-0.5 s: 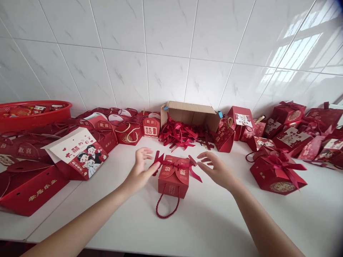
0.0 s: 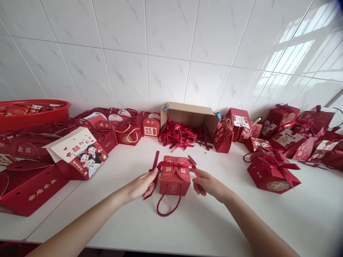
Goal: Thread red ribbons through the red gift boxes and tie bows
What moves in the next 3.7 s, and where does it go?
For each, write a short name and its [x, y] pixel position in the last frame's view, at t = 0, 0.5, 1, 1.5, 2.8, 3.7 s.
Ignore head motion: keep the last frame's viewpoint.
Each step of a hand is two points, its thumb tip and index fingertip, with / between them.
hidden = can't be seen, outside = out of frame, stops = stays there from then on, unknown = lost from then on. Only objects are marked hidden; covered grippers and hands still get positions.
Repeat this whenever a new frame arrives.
left hand: [161, 169]/[157, 187] [153, 137]/[151, 139] [174, 123]/[170, 129] [177, 118]/[175, 126] [167, 163]/[158, 173] [165, 168]/[155, 174]
right hand: [193, 179]/[186, 172] [206, 143]/[206, 147] [199, 131]/[200, 132] [201, 123]/[200, 122] [185, 166]/[193, 175] [195, 173]/[200, 174]

